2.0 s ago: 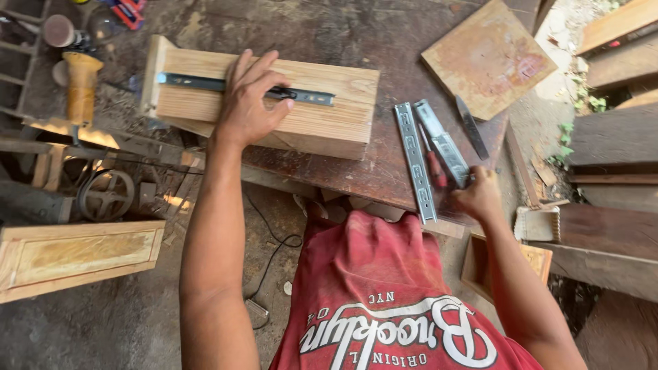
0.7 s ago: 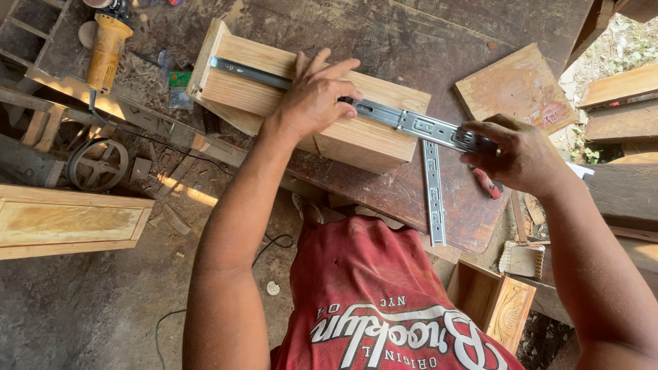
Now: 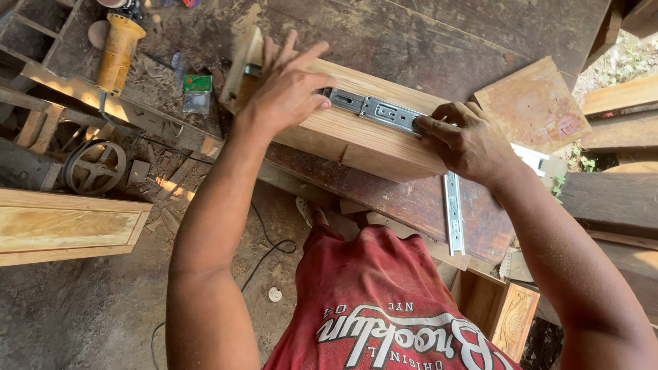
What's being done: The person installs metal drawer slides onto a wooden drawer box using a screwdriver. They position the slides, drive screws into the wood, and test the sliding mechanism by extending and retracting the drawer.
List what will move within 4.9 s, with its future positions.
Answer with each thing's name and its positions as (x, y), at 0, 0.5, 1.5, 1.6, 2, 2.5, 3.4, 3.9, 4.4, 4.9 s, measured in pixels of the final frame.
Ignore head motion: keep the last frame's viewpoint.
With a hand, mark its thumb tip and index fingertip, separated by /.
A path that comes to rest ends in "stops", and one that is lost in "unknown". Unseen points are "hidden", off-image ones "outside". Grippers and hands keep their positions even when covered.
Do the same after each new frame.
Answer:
wooden drawer box: (344, 111) (349, 114) (354, 162) (360, 157) (360, 172) (350, 175) (339, 140) (336, 133) (341, 129) (370, 130)
metal drawer slide: (430, 125) (360, 104) (342, 175) (346, 172) (340, 191) (321, 240) hidden hidden hidden hidden
metal drawer slide: (452, 199) (452, 199) (452, 199) (452, 199) (452, 199) (452, 199) (452, 199) (483, 188) (512, 186) (512, 169)
left hand: (328, 109)/(334, 88) (248, 65)/(260, 48) (248, 140)/(239, 105) (251, 146)/(240, 116) (224, 153)/(248, 137) (260, 162)/(271, 143) (274, 166)/(260, 151) (274, 164)/(258, 147) (270, 169)/(264, 159) (237, 161)/(222, 132)
right hand: (429, 142)/(418, 118) (338, 116)/(328, 93) (478, 175)/(478, 168) (460, 177)/(445, 175) (461, 178)/(437, 178) (445, 198)/(426, 192) (464, 127)/(444, 118) (467, 201)/(480, 190) (500, 204)/(494, 203) (514, 197)/(506, 187)

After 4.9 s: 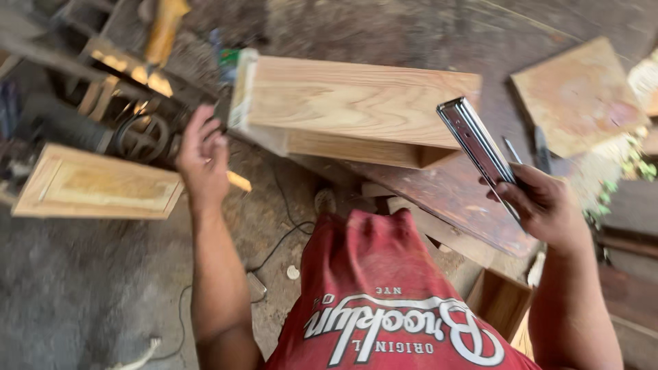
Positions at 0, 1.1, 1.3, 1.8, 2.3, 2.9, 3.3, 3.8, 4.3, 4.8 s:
wooden drawer box: (355, 108) (355, 108) (356, 125) (357, 123) (355, 124) (354, 130) (354, 134) (347, 135) (353, 132) (351, 125)
metal drawer slide: (485, 159) (347, 115) (349, 118) (329, 111) (329, 106) (333, 111) (345, 121) (346, 126) (358, 139) (347, 117)
left hand: (219, 141)/(204, 112) (239, 110)/(235, 97) (235, 97)/(239, 67) (235, 111)/(245, 61) (229, 109)/(228, 52) (233, 109)/(232, 64) (236, 112)/(239, 70) (233, 113)/(236, 73) (225, 116)/(225, 75) (224, 112)/(228, 71)
right hand: (496, 189)/(490, 179) (347, 135)/(338, 102) (348, 138)/(337, 103) (327, 137)/(318, 100) (332, 132)/(323, 97) (352, 140)/(350, 93) (437, 143)/(438, 105) (439, 153)/(440, 117) (462, 165)/(463, 135) (440, 135)/(442, 103)

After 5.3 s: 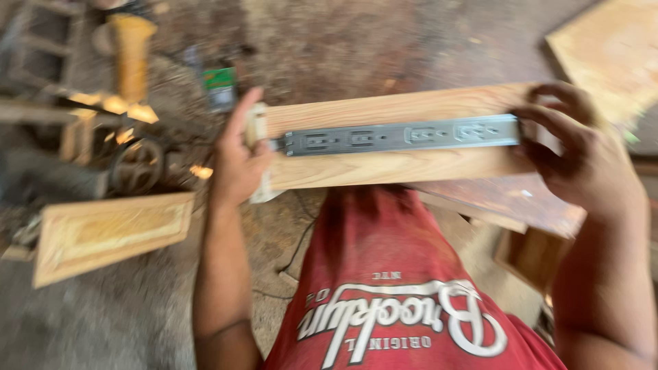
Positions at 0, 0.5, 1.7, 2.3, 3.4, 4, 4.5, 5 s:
wooden drawer box: (401, 139) (409, 145) (361, 149) stops
metal drawer slide: (401, 136) (440, 142) (380, 123) stops
red-handled screwdriver: hidden (600, 148) (492, 231) (464, 236) (450, 228) hidden hidden (189, 36)
clear screw packet with green label: (219, 87) (219, 87) (252, 95) (260, 90) (274, 101) (268, 88) (253, 62) (237, 53)
left hand: (263, 144)/(256, 92) (269, 148)/(260, 99) (255, 109)/(235, 103) (249, 100)/(252, 91) (261, 95)/(265, 96) (260, 94)/(261, 95) (243, 82)/(244, 73) (232, 78)/(237, 75)
right hand: (513, 143)/(514, 105) (591, 148)/(605, 143) (484, 236)/(488, 238) (458, 234)/(464, 237) (443, 219)/(449, 228) (469, 208)/(476, 208) (249, 63)/(272, 20) (225, 82)/(227, 53)

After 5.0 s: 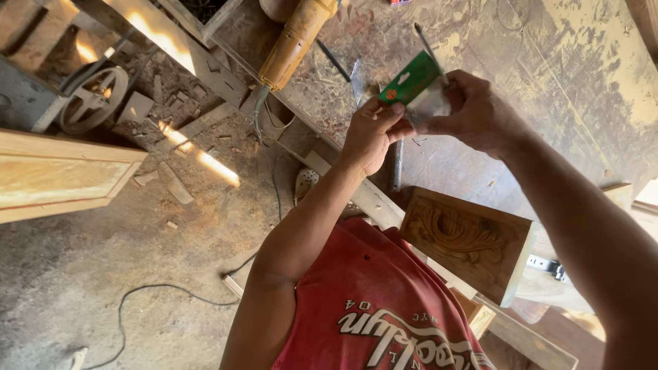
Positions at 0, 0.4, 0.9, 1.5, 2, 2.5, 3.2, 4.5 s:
red-handled screwdriver: (442, 74) (431, 102) (394, 119) (402, 116) (401, 112) (407, 112) (427, 108) (645, 343)
clear screw packet with green label: (418, 90) (418, 109) (380, 121) (384, 119) (384, 116) (383, 112) (400, 112) (479, 141)
left hand: (402, 114)/(405, 112) (406, 127)/(405, 124) (378, 134)/(373, 125) (371, 132)/(357, 114) (377, 134)/(372, 130) (383, 135)/(378, 127) (373, 132)/(374, 125) (522, 260)/(524, 253)
right hand: (421, 130)/(433, 98) (418, 136)/(429, 128) (392, 147)/(397, 131) (390, 143)/(396, 123) (393, 142)/(397, 123) (393, 137)/(399, 122) (409, 118)/(420, 104) (645, 364)/(657, 356)

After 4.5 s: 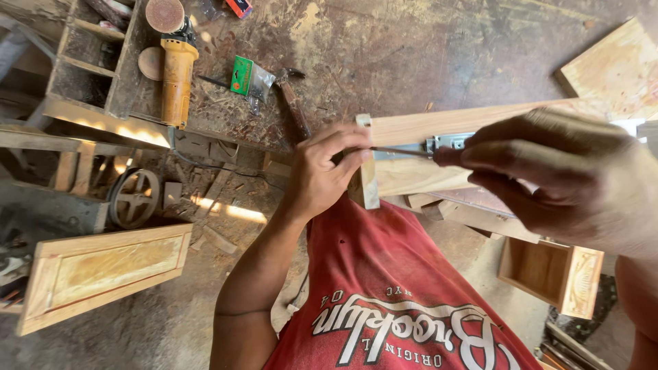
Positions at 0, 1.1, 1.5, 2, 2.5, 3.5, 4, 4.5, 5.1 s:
red-handled screwdriver: (442, 156) (468, 168) (456, 158) hidden hidden hidden hidden hidden hidden
left hand: (367, 151)/(363, 143) (377, 160)/(374, 150) (385, 150)/(382, 139) (379, 149)/(385, 148) (378, 148)/(380, 148) (364, 137)/(382, 125) (395, 142)/(396, 126) (393, 138)/(399, 133) (393, 137)/(396, 134)
right hand: (463, 178)/(457, 162) (497, 183)/(505, 169) (471, 187)/(472, 164) (450, 160)/(427, 139) (448, 183)/(410, 137) (405, 146)/(421, 130) (391, 143)/(395, 89) (396, 139)/(421, 103) (386, 127)/(397, 79)

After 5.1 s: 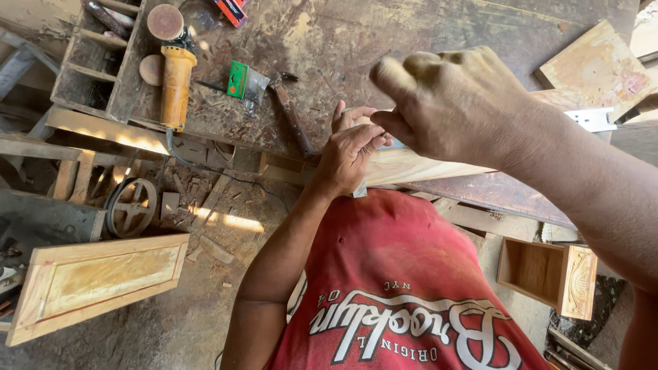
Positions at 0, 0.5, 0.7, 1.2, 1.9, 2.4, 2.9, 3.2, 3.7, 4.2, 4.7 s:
red-handled screwdriver: hidden hidden (397, 127) (394, 131) (404, 132) (389, 133) (398, 124) (395, 130) (409, 119) (405, 128) (402, 131)
left hand: (385, 139)/(387, 136) (388, 138)/(392, 128) (391, 138)/(394, 130) (391, 138)/(395, 130) (357, 131)/(369, 128) (393, 140)/(393, 122) (396, 133)/(395, 128) (393, 133)/(395, 133) (396, 133)/(396, 126) (362, 119)/(384, 103) (355, 131)/(367, 129)
right hand: (378, 123)/(385, 78) (389, 123)/(408, 104) (403, 130)/(415, 117) (412, 129)/(427, 109) (405, 144)/(408, 128) (383, 143)/(401, 121) (408, 114)/(430, 106) (407, 133)/(428, 118) (423, 123)/(452, 107) (416, 131)/(425, 104) (431, 138)/(414, 124)

